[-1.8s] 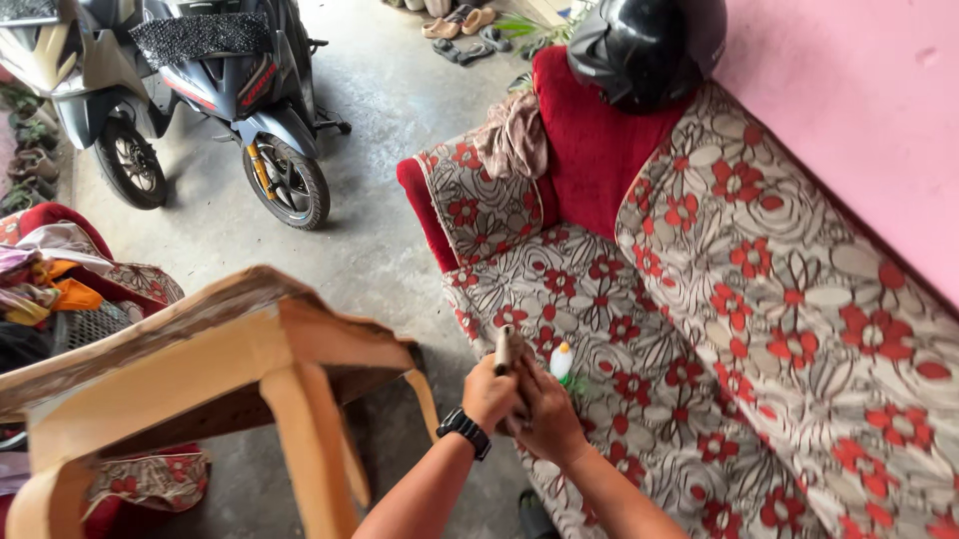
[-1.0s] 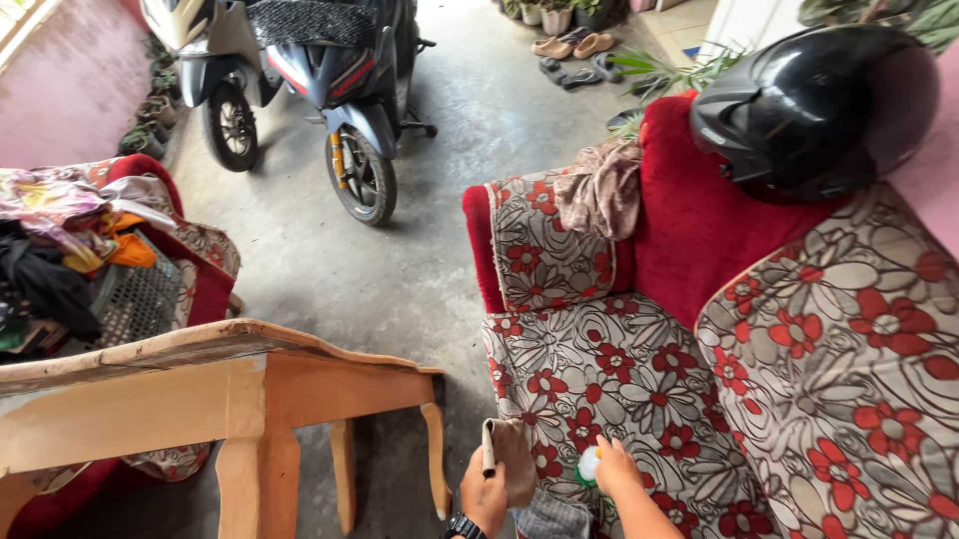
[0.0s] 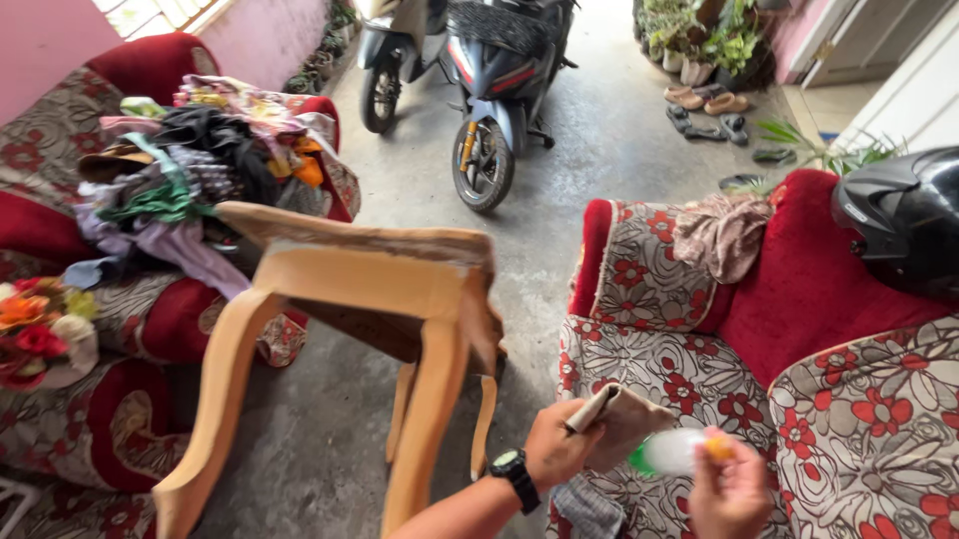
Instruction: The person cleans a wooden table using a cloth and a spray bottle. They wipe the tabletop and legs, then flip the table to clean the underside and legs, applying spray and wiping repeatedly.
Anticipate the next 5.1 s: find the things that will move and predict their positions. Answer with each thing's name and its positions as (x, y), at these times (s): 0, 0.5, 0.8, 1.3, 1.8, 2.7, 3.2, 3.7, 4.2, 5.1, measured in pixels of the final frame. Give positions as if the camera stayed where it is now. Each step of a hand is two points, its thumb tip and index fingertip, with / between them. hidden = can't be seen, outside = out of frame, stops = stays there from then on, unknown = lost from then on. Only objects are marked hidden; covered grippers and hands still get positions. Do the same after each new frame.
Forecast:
beige cloth: (622, 424) outside outside (282, 433) (290, 405) (262, 416) (257, 416) (247, 423) (264, 427) (200, 517)
white and green plastic bottle with yellow cap: (674, 452) (440, 481) (372, 433) (371, 314) (385, 236) (499, 258) (498, 289) (327, 312) (372, 304) (568, 373)
left hand: (602, 429)/(601, 414) outside outside (266, 434)/(279, 409) (279, 409)/(294, 389) (248, 423)/(264, 405) (243, 422)/(256, 403) (241, 435)/(254, 414) (249, 432)/(261, 412) (189, 525)/(201, 499)
right hand: (701, 446)/(720, 434) (437, 476)/(449, 441) (309, 485)/(336, 432) (335, 356)/(349, 292) (324, 242)/(330, 226) (431, 250)/(442, 247) (431, 269)/(439, 264) (214, 324)/(223, 311) (285, 309)/(285, 289) (472, 358)/(477, 353)

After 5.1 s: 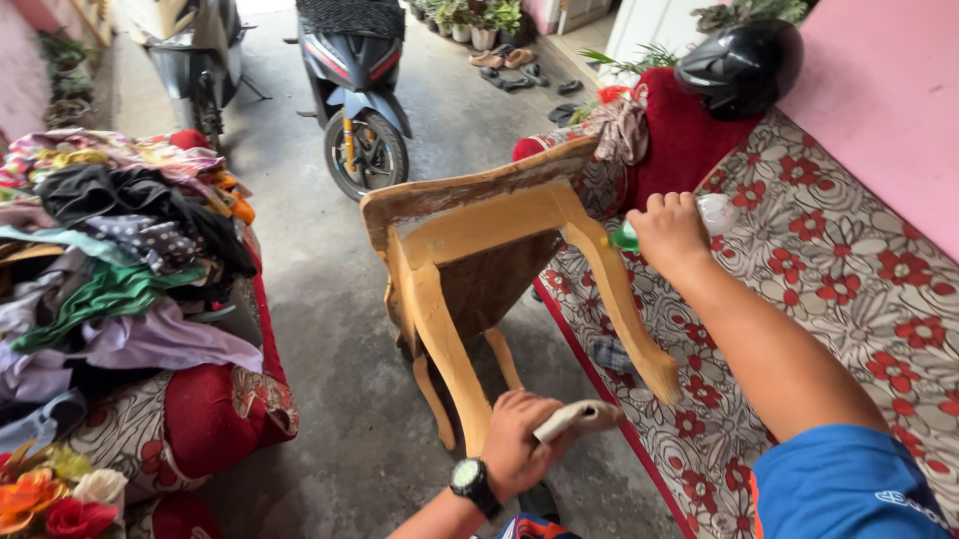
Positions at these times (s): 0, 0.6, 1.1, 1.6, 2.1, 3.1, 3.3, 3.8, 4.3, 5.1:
beige cloth: (577, 421) (562, 465) (425, 411) (543, 367) (727, 352) (724, 403) (716, 388) (590, 311) (501, 401) (470, 391)
white and green plastic bottle with yellow cap: (674, 223) (664, 316) (505, 360) (650, 320) (715, 363) (704, 359) stops
left hand: (569, 435)/(568, 410) (538, 483)/(548, 454) (387, 427)/(385, 400) (509, 376)/(506, 350) (703, 347)/(698, 322) (720, 381)/(715, 360) (687, 365)/(686, 359) (510, 392)/(484, 363) (459, 397)/(451, 386) (414, 353)/(407, 326)
right hand: (647, 225)/(645, 223) (656, 335)/(643, 300) (503, 380)/(494, 339) (679, 322)/(698, 291) (746, 341)/(761, 335) (786, 427)/(711, 411) (794, 433)/(706, 397) (606, 320)/(599, 304) (543, 424)/(545, 353) (484, 388)/(492, 362)

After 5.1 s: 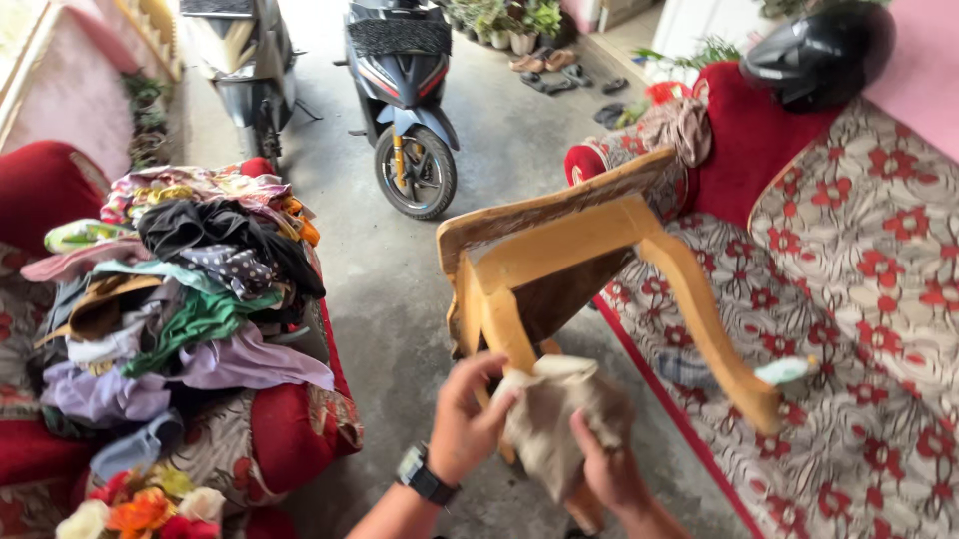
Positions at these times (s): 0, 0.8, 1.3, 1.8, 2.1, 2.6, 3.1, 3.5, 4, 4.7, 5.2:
beige cloth: (562, 419) (657, 248) (556, 255) (567, 228) (493, 270) (555, 249) (544, 426) (494, 353) (595, 270) (543, 439) (485, 322)
left hand: (514, 387)/(506, 359) (513, 205)/(503, 212) (508, 202)/(504, 210) (507, 204)/(503, 215) (506, 205)/(501, 215) (507, 205)/(501, 215) (507, 207)/(501, 216) (505, 206)/(496, 218) (506, 207)/(494, 217) stops
right hand: (577, 418)/(582, 389) (642, 256)/(656, 229) (546, 292)/(537, 262) (543, 260)/(539, 240) (486, 305)/(472, 279) (523, 282)/(521, 251) (567, 481)/(520, 428) (509, 388)/(483, 343) (557, 264)/(571, 239) (546, 469)/(531, 423) (501, 352)/(472, 320)

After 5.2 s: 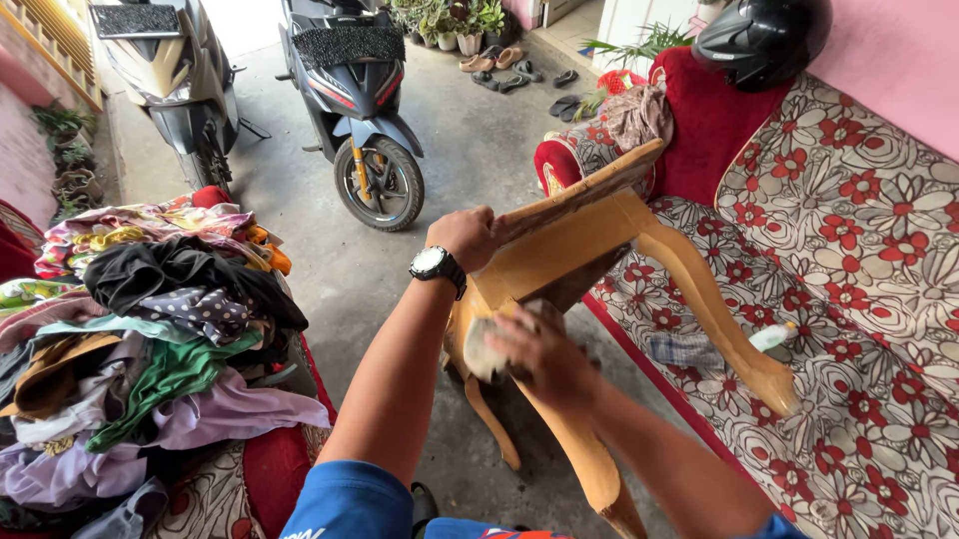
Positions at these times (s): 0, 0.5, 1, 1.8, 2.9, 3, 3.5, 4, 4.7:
beige cloth: (502, 341) (600, 243) (560, 256) (572, 268) (608, 509) (591, 486) (542, 314) (596, 502) (545, 368)
right hand: (522, 370)/(489, 342) (566, 260)/(564, 240) (562, 267)/(552, 250) (580, 284)/(570, 280) (624, 538)/(608, 491) (617, 527)/(598, 469) (483, 360)/(485, 338) (591, 532)/(587, 490) (507, 395)/(497, 349)

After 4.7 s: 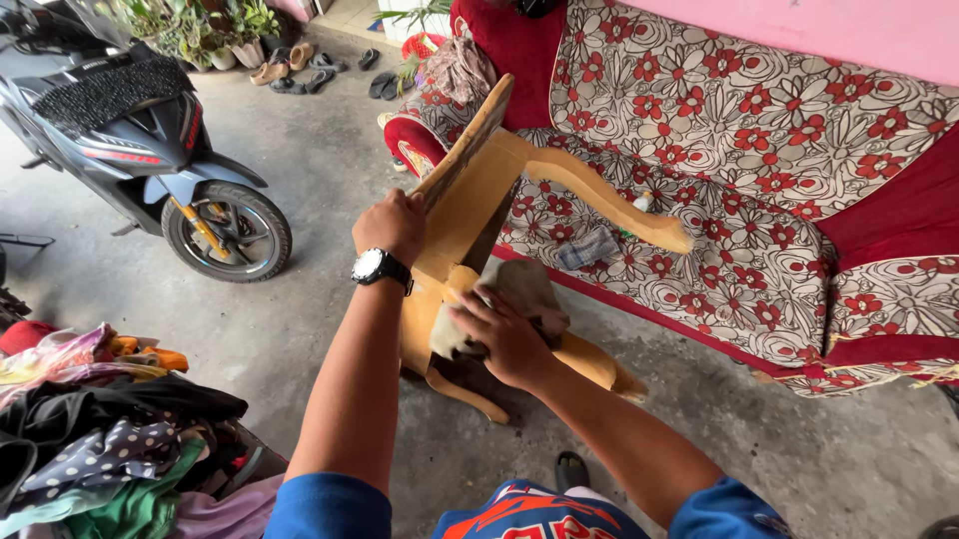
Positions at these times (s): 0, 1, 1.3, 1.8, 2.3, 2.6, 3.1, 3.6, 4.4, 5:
beige cloth: (502, 307) (528, 150) (553, 168) (611, 196) (522, 147) (494, 183) (461, 217) (500, 152) (461, 200) (450, 213)
right hand: (482, 347)/(454, 313) (537, 146)/(525, 131) (561, 187)/(545, 160) (622, 207)/(622, 202) (513, 154)/(516, 143) (481, 223)/(465, 191) (469, 258)/(447, 232) (510, 171)/(506, 169) (485, 214)/(482, 214) (458, 261)/(442, 239)

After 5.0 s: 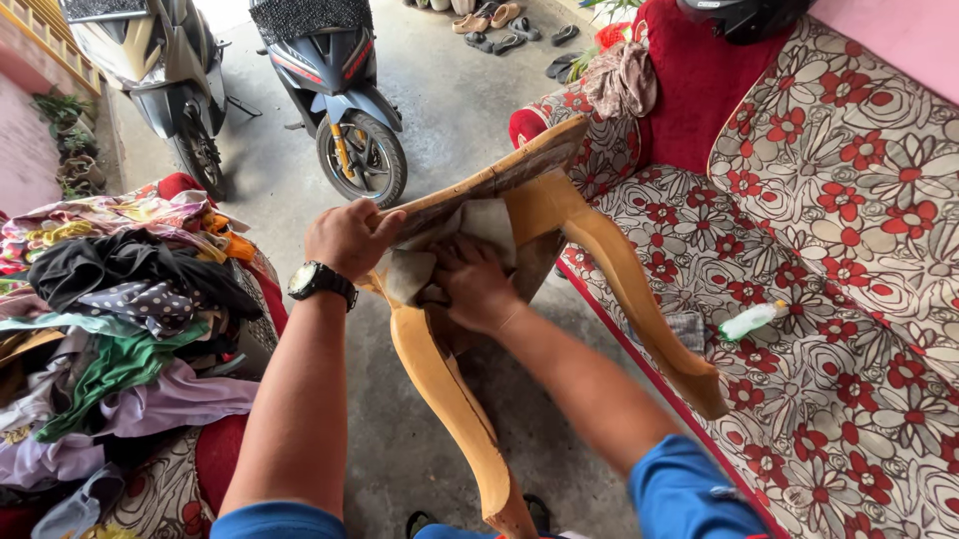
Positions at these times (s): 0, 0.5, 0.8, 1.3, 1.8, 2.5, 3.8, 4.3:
beige cloth: (454, 247) (559, 205) (431, 262) (434, 381) (478, 447) (361, 467) (466, 505) (408, 396)
left hand: (401, 216)/(374, 226) (403, 216)/(377, 228) (403, 213)/(376, 226) (405, 217)/(378, 227) (357, 266)/(334, 243) (351, 501)/(343, 426) outside/(480, 499) (446, 419)/(423, 383)
right hand: (437, 298)/(433, 269) (535, 231)/(543, 226) (399, 306)/(403, 291) (457, 428)/(452, 416) (490, 503)/(486, 480) (349, 453)/(358, 428) (443, 391)/(437, 353) (462, 395)/(443, 365)

